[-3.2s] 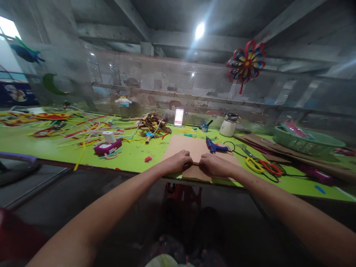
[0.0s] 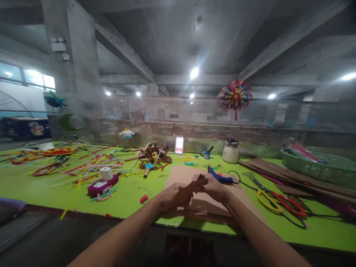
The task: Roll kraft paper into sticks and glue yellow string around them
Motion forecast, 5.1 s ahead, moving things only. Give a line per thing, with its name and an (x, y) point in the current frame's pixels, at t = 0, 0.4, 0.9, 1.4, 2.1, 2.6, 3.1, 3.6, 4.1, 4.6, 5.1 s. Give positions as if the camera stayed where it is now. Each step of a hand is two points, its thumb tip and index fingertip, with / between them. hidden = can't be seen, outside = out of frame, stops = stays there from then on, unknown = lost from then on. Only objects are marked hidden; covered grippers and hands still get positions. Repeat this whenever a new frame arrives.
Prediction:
small kraft paper sheet: (192, 188) (198, 187) (195, 207) (195, 209) stops
left hand: (194, 190)/(196, 199) (188, 184)/(190, 185) (194, 194)/(193, 194) (195, 194)/(193, 195) (194, 199)/(192, 197) (188, 198)/(192, 199) (187, 197)/(194, 198) (190, 200)/(195, 201) (193, 195)/(191, 199) (198, 189)/(189, 198) (199, 202)/(194, 205)
right hand: (196, 191)/(194, 191) (203, 182)/(197, 182) (198, 196)/(197, 199) (198, 199)/(196, 200) (197, 198)/(198, 199) (206, 202)/(205, 203) (210, 205)/(205, 206) (208, 206)/(205, 207) (208, 204)/(203, 203) (210, 201)/(205, 201) (206, 203)/(204, 202)

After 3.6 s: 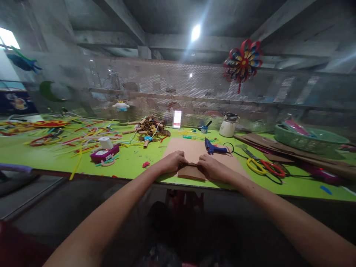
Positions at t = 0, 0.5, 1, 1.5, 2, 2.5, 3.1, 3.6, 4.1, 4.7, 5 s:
small kraft paper sheet: (191, 171) (192, 173) (194, 172) (192, 172) (196, 171) (194, 171) (196, 171) (190, 153) (187, 163) (190, 170) (190, 169)
left hand: (186, 165)/(190, 166) (189, 161)/(186, 165) (193, 156)/(185, 164) (194, 166)/(190, 169) (193, 162)/(193, 164) (195, 162)/(193, 165) (192, 162)/(187, 166) (188, 154)/(192, 157) (183, 144)/(186, 145) (189, 163)/(188, 163) (188, 164)/(188, 163)
right hand: (201, 169)/(199, 170) (201, 168)/(197, 168) (203, 165)/(199, 166) (200, 166)/(199, 166) (197, 160)/(201, 163) (196, 159)/(198, 162) (199, 160)/(200, 162) (193, 155)/(189, 153) (192, 159)/(194, 159) (193, 165)/(192, 166) (196, 165)/(196, 168)

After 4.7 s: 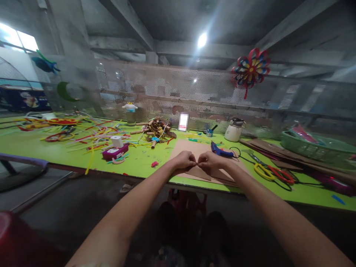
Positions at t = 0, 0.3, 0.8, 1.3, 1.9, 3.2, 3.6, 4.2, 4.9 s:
left hand: (197, 164)/(195, 164) (196, 165)/(195, 164) (193, 164)/(194, 164) (184, 164)/(192, 166) (189, 167)/(189, 168) (197, 164)/(197, 165) (197, 165)/(196, 167) (195, 165)/(194, 166) (196, 161)/(192, 163)
right hand: (201, 166)/(199, 167) (204, 167)/(203, 169) (207, 168)/(207, 171) (209, 168)/(205, 169) (203, 171)/(202, 171) (198, 165)/(199, 166) (202, 166)/(204, 165) (205, 165)/(206, 166) (211, 160)/(210, 161)

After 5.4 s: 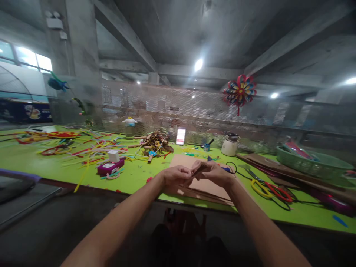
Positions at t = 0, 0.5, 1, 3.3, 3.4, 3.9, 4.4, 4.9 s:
small kraft paper sheet: (195, 172) (196, 185) (195, 187) (194, 187) (194, 186) (193, 185) (196, 186) (198, 187)
left hand: (191, 178)/(194, 182) (192, 166)/(194, 169) (192, 183)/(191, 183) unknown
right hand: (200, 178)/(194, 174) (199, 180)/(200, 181) (198, 184)/(197, 185) (202, 187)/(203, 187) (203, 188)/(203, 188) (202, 183)/(201, 183) (199, 177)/(207, 185) (200, 181)/(205, 187)

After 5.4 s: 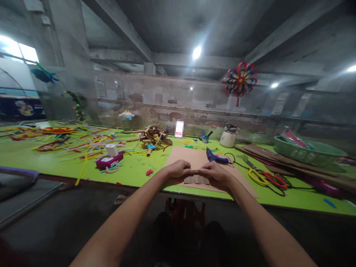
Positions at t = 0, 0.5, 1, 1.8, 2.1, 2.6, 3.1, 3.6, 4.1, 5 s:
small kraft paper sheet: (195, 177) (195, 173) (192, 159) (192, 171) (194, 177) (195, 177) (197, 177) (197, 178) (198, 173) (199, 173)
left hand: (196, 172)/(190, 175) (195, 168)/(188, 172) (189, 157)/(193, 163) (192, 161)/(193, 163) (194, 172)/(194, 173) (193, 174)/(193, 173) (188, 174)/(193, 175) (192, 176)/(193, 179) (197, 168)/(190, 174) (199, 171)/(196, 174)
right hand: (200, 171)/(207, 176) (203, 164)/(207, 172) (201, 161)/(194, 150) (196, 171)/(200, 174) (196, 173)/(197, 175) (199, 173)/(197, 176) (208, 175)/(201, 179) (205, 179)/(203, 180) (204, 175)/(200, 176) (200, 171)/(203, 176)

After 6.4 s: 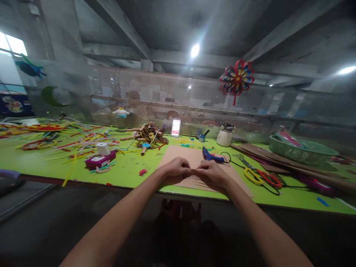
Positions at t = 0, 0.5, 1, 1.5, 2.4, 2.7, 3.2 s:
small kraft paper sheet: (194, 172) (195, 172) (196, 165) (194, 164) (193, 178) stops
left hand: (192, 172)/(190, 173) (191, 170)/(188, 172) (189, 165)/(189, 168) (188, 161)/(191, 161) (193, 175)/(191, 175) (193, 175)/(191, 176) (189, 174)/(190, 177)
right hand: (197, 171)/(197, 174) (199, 171)/(202, 174) (201, 169)/(194, 157) (196, 164)/(192, 164) (197, 175)/(196, 178) (198, 176)/(197, 179) (203, 177)/(199, 179)

